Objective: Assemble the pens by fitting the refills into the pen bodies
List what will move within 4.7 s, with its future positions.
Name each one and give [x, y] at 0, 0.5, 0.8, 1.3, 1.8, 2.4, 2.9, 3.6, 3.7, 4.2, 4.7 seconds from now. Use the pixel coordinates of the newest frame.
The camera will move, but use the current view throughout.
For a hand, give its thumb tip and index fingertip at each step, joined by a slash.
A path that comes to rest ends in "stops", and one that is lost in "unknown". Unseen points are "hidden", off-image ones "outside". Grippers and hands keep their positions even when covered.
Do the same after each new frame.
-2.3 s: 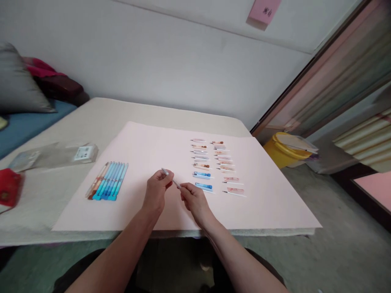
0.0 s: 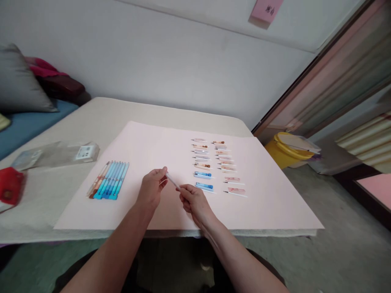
white-gray pen: [175, 184] [175, 184] [177, 183] [177, 186] [179, 184] [177, 187] [177, 180] [153, 176] [146, 170] [131, 168] [130, 167]
left hand: [167, 167]/[165, 172] [167, 170]/[165, 173] [168, 169]/[170, 169] [169, 169]/[171, 171] [169, 168]/[173, 167] [169, 168]/[172, 171] [179, 175]/[181, 178] [160, 172]/[155, 168] [150, 173]/[145, 169] [132, 171]/[128, 171] [126, 174]/[125, 175]
right hand: [180, 188]/[178, 190] [180, 189]/[178, 190] [182, 187]/[179, 190] [182, 189]/[178, 192] [184, 187]/[179, 190] [183, 190]/[177, 193] [183, 186]/[180, 187] [184, 184]/[180, 188] [184, 184]/[179, 188] [185, 184]/[181, 187] [194, 177]/[190, 181]

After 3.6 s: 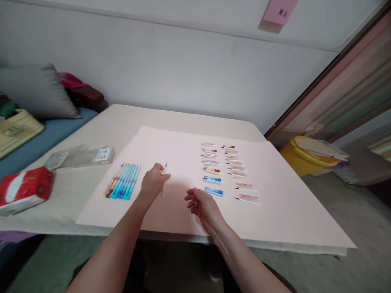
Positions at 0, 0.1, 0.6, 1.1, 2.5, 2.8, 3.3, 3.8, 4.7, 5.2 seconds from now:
white-gray pen: [164, 179] [157, 173] [143, 170] [142, 169] [139, 181] stops
light blue pen front barrel: [214, 194] [214, 194] [214, 194] [214, 194] [214, 194] [197, 193] [194, 192] [195, 193] [198, 199] [179, 186]
blue patterned pen rear barrel: [214, 190] [214, 190] [214, 190] [214, 190] [207, 190] [196, 190] stops
thin pen refill: [217, 197] [217, 197] [217, 197] [217, 197] [217, 197] [199, 197] [195, 196] [195, 196] [203, 206] [201, 200]
left hand: [170, 175]/[165, 171] [160, 176]/[156, 171] [144, 173]/[140, 173] [138, 175]/[137, 177] [195, 191]/[192, 195] [188, 183]/[186, 187] [186, 181]/[184, 185] [188, 189]/[187, 191] [191, 194]/[194, 194] [172, 185]/[174, 187]
right hand: [194, 188]/[189, 192] [194, 188]/[189, 192] [195, 188]/[190, 191] [204, 182]/[200, 185] [213, 193]/[208, 189] [199, 195]/[200, 192] [206, 191]/[203, 190] [209, 198]/[207, 198] [212, 207]/[210, 207] [214, 205]/[211, 205]

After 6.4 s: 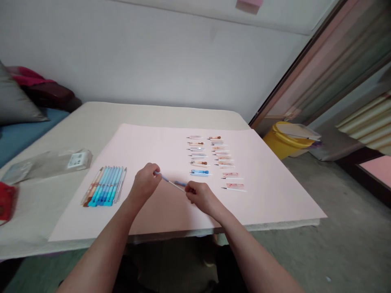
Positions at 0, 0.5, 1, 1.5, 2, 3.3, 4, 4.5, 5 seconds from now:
light blue pen front barrel: [161, 177] [168, 176] [166, 176] [153, 169] [153, 169] [162, 167] stops
blue patterned pen rear barrel: [181, 184] [181, 184] [180, 185] [179, 185] [175, 182] [176, 186] [172, 185] stops
thin pen refill: [177, 186] [176, 185] [175, 183] [163, 174] [163, 175] hidden hidden hidden hidden
left hand: [158, 174]/[160, 173] [169, 171]/[167, 172] [168, 173]/[166, 175] [154, 168]/[154, 169] [156, 167]/[154, 170] [164, 168]/[166, 171] [165, 168]/[165, 171] [163, 167]/[163, 169] [163, 168]/[161, 164]
right hand: [190, 195]/[187, 196] [180, 190]/[179, 189] [180, 181]/[182, 185] [183, 188]/[183, 188] [180, 187]/[179, 185] [179, 188]/[180, 189] [174, 188]/[175, 193] stops

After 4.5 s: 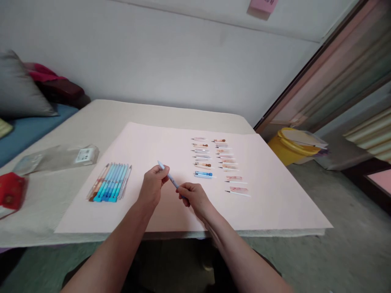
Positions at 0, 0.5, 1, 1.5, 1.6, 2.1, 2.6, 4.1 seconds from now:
light blue pen front barrel: [164, 168] [165, 168] [165, 168] [166, 168] [166, 168] [166, 167] [163, 164] [144, 167]
left hand: [169, 167]/[168, 168] [169, 167]/[167, 164] [168, 167]/[165, 162] [169, 168]/[164, 161] [168, 168]/[164, 161] [170, 171]/[168, 168] [166, 169]/[166, 167] [149, 175]/[150, 174]
right hand: [178, 188]/[177, 193] [178, 188]/[176, 193] [178, 187]/[177, 193] [178, 187]/[176, 194] [179, 188]/[176, 194] [179, 183]/[174, 189] [171, 198]/[168, 183] [178, 191]/[175, 185]

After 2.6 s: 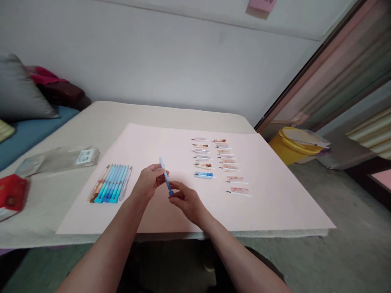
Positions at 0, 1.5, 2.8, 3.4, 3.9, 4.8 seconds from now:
light blue pen front barrel: [162, 165] [144, 168] [132, 169] [133, 169] [131, 175] [131, 175]
blue patterned pen rear barrel: [169, 186] hidden hidden hidden [125, 193] [125, 193]
light blue pen front barrel: [204, 177] [204, 177] hidden hidden [203, 177] [190, 182]
left hand: [166, 170]/[166, 168] [150, 176]/[150, 175] [144, 180]/[147, 178] [136, 180]/[138, 180] [162, 178]/[160, 179] [186, 186]/[185, 187]
right hand: [172, 199]/[169, 183] [179, 192]/[176, 186] [190, 180]/[188, 179] [195, 177]/[193, 177] [215, 179]/[211, 179] [199, 186]/[197, 186]

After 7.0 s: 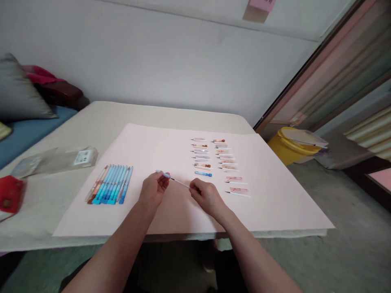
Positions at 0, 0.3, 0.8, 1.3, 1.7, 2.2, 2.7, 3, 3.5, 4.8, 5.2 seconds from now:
light blue pen front barrel: [163, 174] [167, 175] [175, 180] [175, 181] [176, 181] [176, 181] [184, 186] [182, 185] [172, 178] [156, 173] [160, 172]
blue patterned pen rear barrel: [203, 173] [203, 173] [203, 173] [203, 173] [203, 173] [203, 173] [203, 173] [203, 173] [201, 173] [179, 184] [177, 183]
thin pen refill: [181, 183] [181, 183] [184, 186] [185, 187] hidden hidden hidden [192, 192] [183, 182] [168, 176] hidden
left hand: [163, 172]/[162, 172] [169, 172]/[167, 173] [176, 177]/[175, 178] [179, 178]/[177, 180] [179, 178]/[176, 180] [179, 179]/[177, 180] [188, 185]/[186, 187] [184, 184]/[182, 185] [172, 176]/[173, 177] [158, 170]/[157, 171] [164, 169]/[162, 171]
right hand: [193, 189]/[191, 191] [191, 189]/[189, 192] [189, 188]/[188, 192] [188, 188]/[188, 192] [187, 186]/[187, 192] [186, 184]/[189, 185] [192, 177]/[188, 185] [195, 175]/[187, 184] [209, 180]/[207, 175] [185, 188]/[184, 189] [185, 188]/[184, 189]

